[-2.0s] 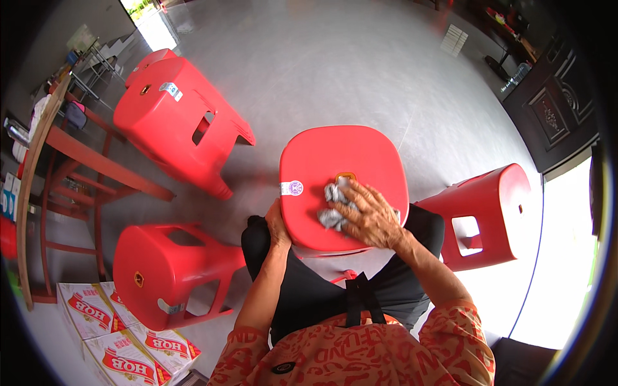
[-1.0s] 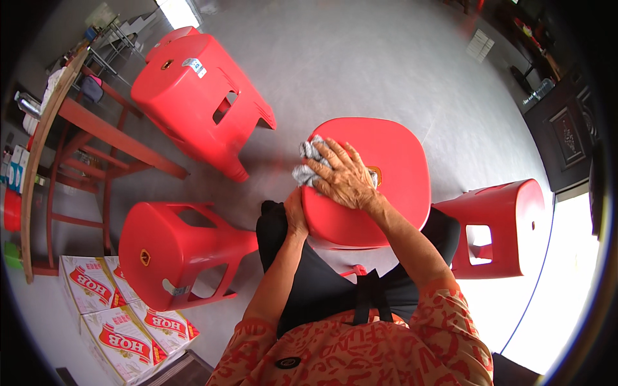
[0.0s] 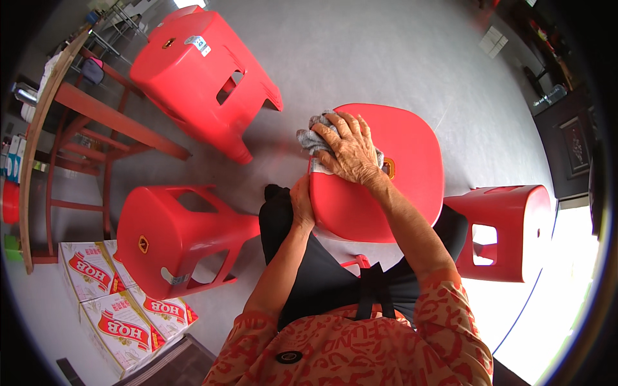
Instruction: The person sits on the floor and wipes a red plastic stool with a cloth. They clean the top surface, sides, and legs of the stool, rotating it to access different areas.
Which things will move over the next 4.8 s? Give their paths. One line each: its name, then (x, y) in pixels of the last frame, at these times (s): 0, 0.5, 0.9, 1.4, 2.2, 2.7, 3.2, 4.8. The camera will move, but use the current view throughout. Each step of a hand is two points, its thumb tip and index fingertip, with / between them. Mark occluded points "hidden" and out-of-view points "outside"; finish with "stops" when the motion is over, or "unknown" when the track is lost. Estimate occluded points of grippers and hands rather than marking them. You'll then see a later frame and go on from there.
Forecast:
grey cloth: (323, 139) (359, 195) (402, 154) (391, 213) (410, 195) (400, 171) (419, 117) (346, 174)
right hand: (320, 155)/(316, 128) (355, 206)/(354, 186) (395, 161)/(398, 142) (386, 223)/(384, 211) (402, 203)/(402, 190) (397, 181)/(396, 164) (409, 123)/(411, 111) (348, 191)/(342, 176)

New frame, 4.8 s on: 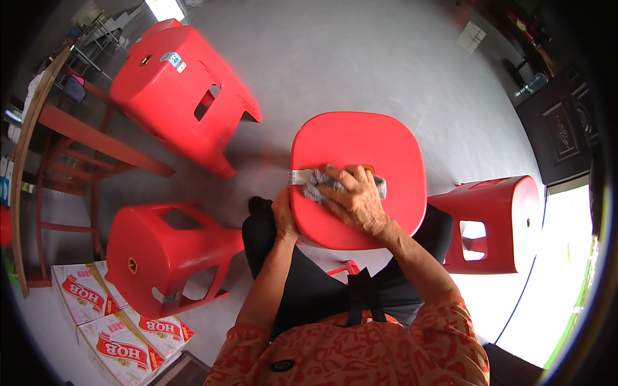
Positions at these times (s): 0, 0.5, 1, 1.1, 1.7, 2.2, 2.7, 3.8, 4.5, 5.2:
grey cloth: (326, 184) (342, 160) (359, 224) (370, 219) (386, 183) (411, 185) (410, 208) (414, 201) (406, 146) (384, 179)
left hand: (291, 189)/(303, 189) (293, 193)/(298, 195) (341, 214)/(337, 203) (349, 214)/(345, 202) (348, 214)/(346, 204) (348, 218)/(351, 201) stops
right hand: (329, 201)/(322, 186) (342, 173)/(336, 156) (350, 237)/(345, 223) (360, 236)/(357, 221) (381, 199)/(382, 181) (404, 198)/(412, 181) (403, 218)/(412, 200) (407, 211)/(417, 190) (402, 157)/(407, 141) (377, 196)/(379, 180)

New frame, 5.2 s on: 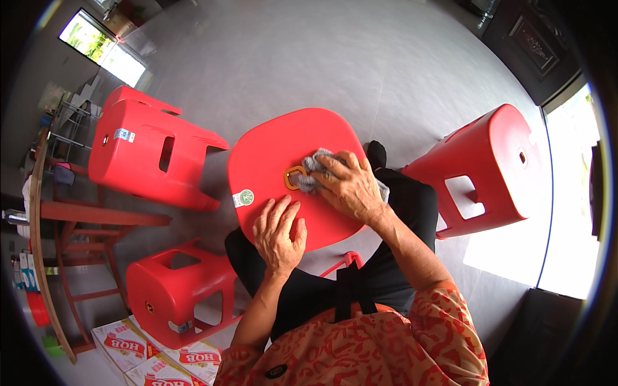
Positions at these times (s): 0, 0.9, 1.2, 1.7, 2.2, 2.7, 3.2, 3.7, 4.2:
red plastic stool: (298, 179) (299, 189) (301, 200) (315, 209) (312, 209) (317, 200) stops
grey cloth: (323, 171) (357, 140) (373, 162) (392, 198) (365, 197) (356, 167) (344, 164) (344, 159) (347, 165)
left hand: (301, 220)/(296, 203) (232, 187)/(244, 184) (234, 227)/(239, 214) (221, 233)/(245, 220) (224, 254)/(246, 240) (283, 259)/(253, 217) (281, 258)/(251, 218) (284, 263)/(253, 221) (288, 256)/(258, 216)
right hand: (323, 189)/(317, 174) (357, 130)/(352, 134) (374, 159)/(365, 149) (392, 210)/(387, 188) (371, 213)/(359, 193) (358, 171)/(346, 166) (348, 171)/(337, 161) (345, 157)/(331, 146) (349, 164)/(335, 158)

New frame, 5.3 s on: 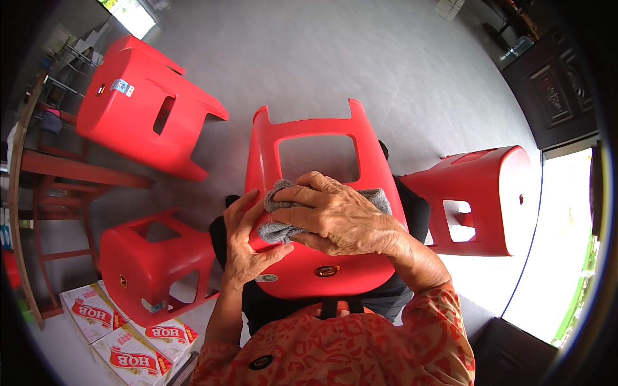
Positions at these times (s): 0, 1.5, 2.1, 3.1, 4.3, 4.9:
red plastic stool: (323, 201) (326, 192) (325, 189) (333, 189) (317, 196) (319, 196)
grey cloth: (297, 210) (349, 129) (336, 129) (374, 163) (357, 138) (374, 194)
left hand: (295, 248)/(271, 200) (296, 257)/(274, 212) (300, 257)/(279, 212) (282, 253)/(253, 203) (220, 212)/(241, 203) (252, 200)/(274, 204)
right hand: (305, 234)/(285, 214) (348, 128)/(340, 120) (335, 127)/(325, 124) (376, 159)/(370, 164) (366, 145)/(360, 136) (386, 216)/(377, 192)

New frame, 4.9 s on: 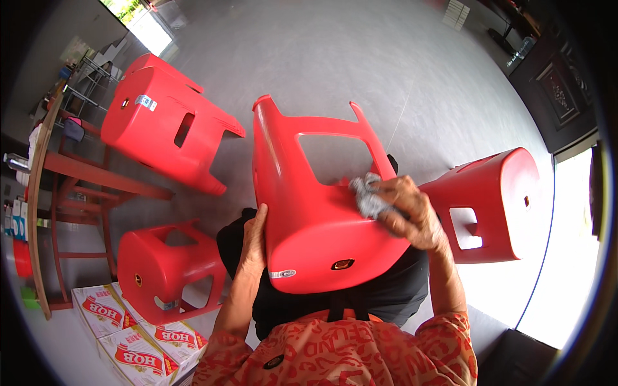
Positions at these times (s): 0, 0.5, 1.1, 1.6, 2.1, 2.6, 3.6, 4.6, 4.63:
red plastic stool: (323, 203) (325, 199) (320, 195) (317, 196) (318, 194) (313, 184) stops
grey cloth: (370, 197) (335, 198) (308, 149) (312, 151) (299, 153) (303, 178) (310, 217) (309, 162) (312, 166)
left hand: (262, 205)/(282, 210) (293, 216)/(297, 240) (301, 232)/(304, 252) (304, 226)/(306, 247) (312, 226)/(305, 249) (306, 232)/(315, 246) (298, 233)/(311, 237) (306, 231)/(314, 240) (305, 230)/(311, 244)
right hand: (382, 217)/(373, 194) (344, 223)/(336, 207) (318, 164)/(311, 147) (326, 169)/(312, 156) (311, 165)/(298, 156) (318, 192)/(303, 181) (320, 234)/(301, 224) (291, 180)/(286, 178) (292, 187)/(287, 183)

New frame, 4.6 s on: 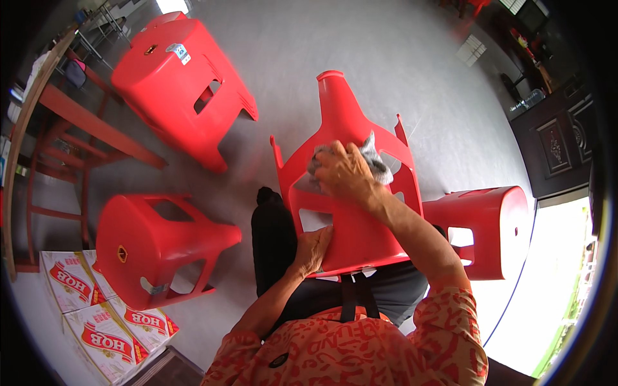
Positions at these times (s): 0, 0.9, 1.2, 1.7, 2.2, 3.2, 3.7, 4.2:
grey cloth: (350, 164) (363, 130) (369, 178) (364, 195) (347, 162) (347, 208) (366, 153) (324, 251)
left hand: (330, 226)/(331, 241) (323, 227)/(327, 245) (320, 224)/(322, 240) (320, 221)/(327, 230) (325, 223)/(321, 243) (329, 226)/(333, 238) (329, 225)/(321, 243) (294, 217)/(328, 233)
right hand: (326, 180)/(320, 175) (359, 147)/(363, 126) (363, 200)/(367, 177) (366, 217)/(364, 195) (347, 183)/(341, 170) (347, 227)/(342, 216) (363, 175)/(363, 152) (334, 267)/(335, 261)

